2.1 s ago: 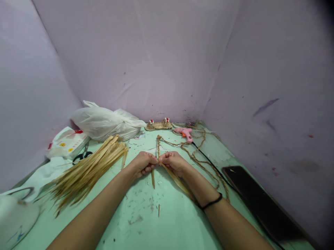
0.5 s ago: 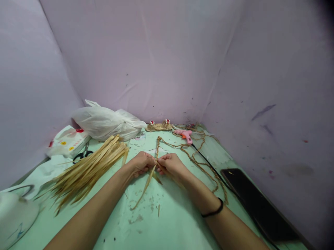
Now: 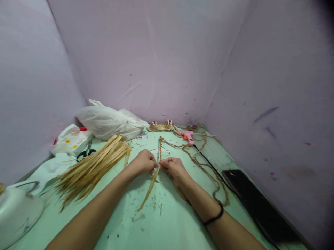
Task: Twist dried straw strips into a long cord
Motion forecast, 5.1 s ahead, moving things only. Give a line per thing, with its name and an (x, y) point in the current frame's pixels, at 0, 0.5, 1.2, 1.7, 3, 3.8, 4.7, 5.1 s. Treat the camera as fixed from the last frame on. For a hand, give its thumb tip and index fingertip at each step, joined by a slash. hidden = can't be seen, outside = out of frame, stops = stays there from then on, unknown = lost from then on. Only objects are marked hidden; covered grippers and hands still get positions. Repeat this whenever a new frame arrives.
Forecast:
left hand: (156, 166)/(156, 170) (162, 171)/(159, 171) (157, 168)/(155, 169) (158, 164)/(155, 166) (164, 173)/(163, 175) (160, 169)/(159, 173) (158, 170)/(157, 173) (160, 181)/(161, 183)
right hand: (162, 165)/(161, 167) (162, 165)/(162, 165) (163, 165)/(162, 168) (158, 170)/(156, 173) (161, 167)/(161, 166) (164, 170)/(164, 173) (162, 171)/(163, 173) (162, 169)/(163, 170)

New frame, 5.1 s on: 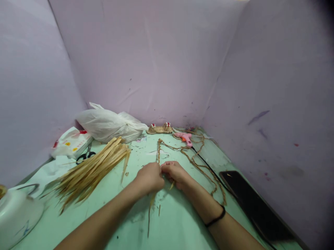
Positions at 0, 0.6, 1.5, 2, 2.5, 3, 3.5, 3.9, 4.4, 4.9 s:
left hand: (160, 183)/(160, 184) (161, 170)/(160, 174) (157, 174)/(154, 171) (160, 174)/(159, 175) (157, 170)/(154, 169) (157, 170)/(153, 170) (159, 173)/(155, 173) (156, 168)/(154, 171) (158, 170)/(154, 171) (153, 175)/(154, 179)
right hand: (162, 171)/(162, 172) (160, 172)/(160, 172) (180, 160)/(180, 163) (162, 162)/(163, 165) (165, 161)/(165, 164) (161, 170)/(161, 172) (164, 173)/(166, 175) (158, 174)/(155, 178) (158, 169)/(157, 170) (159, 173)/(159, 174)

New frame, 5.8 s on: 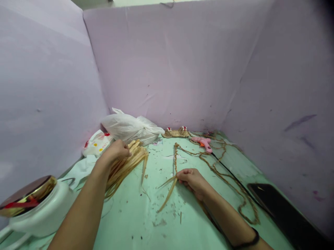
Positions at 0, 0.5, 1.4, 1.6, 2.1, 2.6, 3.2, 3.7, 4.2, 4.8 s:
long dried straw strip: hidden (123, 158) (150, 181) (151, 191) (150, 195) (150, 203) (148, 206) (158, 210) (180, 214) (186, 215)
left hand: (128, 155)/(126, 156) (138, 155)/(139, 155) (165, 180)/(168, 180) (171, 178)/(172, 179) (169, 182)/(169, 180) (177, 181)/(168, 185) (173, 182)/(169, 184) (173, 181)/(174, 180) (172, 178)/(174, 173) (183, 174)/(177, 172)

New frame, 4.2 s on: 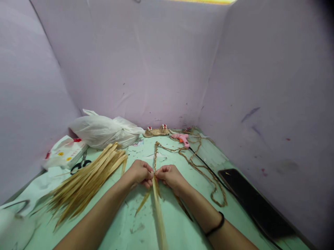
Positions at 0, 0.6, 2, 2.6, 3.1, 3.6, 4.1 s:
long dried straw strip: (159, 214) (164, 214) (178, 215) (185, 220) (183, 209) (182, 208) hidden
left hand: (151, 178)/(153, 173) (161, 173)/(156, 172) (156, 179)/(151, 178) (156, 177)/(150, 177) (156, 176)/(152, 179) (149, 182)/(148, 187) (157, 178)/(154, 185)
right hand: (156, 176)/(156, 177) (155, 174)/(156, 176) (161, 179)/(160, 179) (158, 182)/(157, 185) (159, 170)/(159, 176) (156, 179)/(156, 182) (156, 179)/(156, 179)

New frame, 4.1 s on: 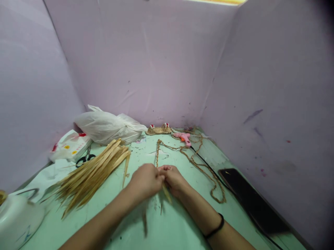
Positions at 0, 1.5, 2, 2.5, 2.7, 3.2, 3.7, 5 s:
long dried straw strip: hidden (141, 211) (155, 215) (134, 238) (139, 217) (135, 218) (133, 216) (172, 230)
left hand: (160, 173)/(156, 180) (159, 175)/(154, 177) (155, 179)/(153, 185) (166, 186)/(164, 189) (158, 170)/(158, 175) (159, 181)/(158, 184) (159, 178)/(157, 182) (170, 193)/(166, 197)
right hand: (158, 174)/(158, 174) (165, 168)/(164, 173) (159, 175)/(162, 180) (158, 176)/(161, 177) (159, 175)/(160, 177) (164, 179)/(163, 182) (162, 184)/(160, 187) (163, 181)/(163, 179)

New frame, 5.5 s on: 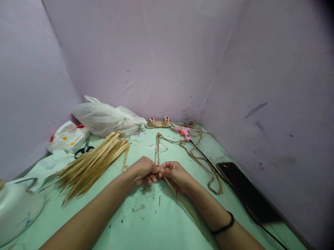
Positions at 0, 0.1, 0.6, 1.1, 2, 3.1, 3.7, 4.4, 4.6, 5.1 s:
left hand: (164, 171)/(160, 175) (163, 172)/(160, 177) (160, 173)/(156, 176) (157, 173)/(156, 174) (106, 143)/(105, 145) (108, 145)/(105, 149) (112, 154)/(113, 154) (108, 148)/(112, 147) (110, 156)/(111, 156) unknown
right hand: (159, 173)/(160, 173) (159, 173)/(160, 173) (163, 178)/(162, 183) (161, 169)/(159, 173) (158, 172)/(160, 177) stops

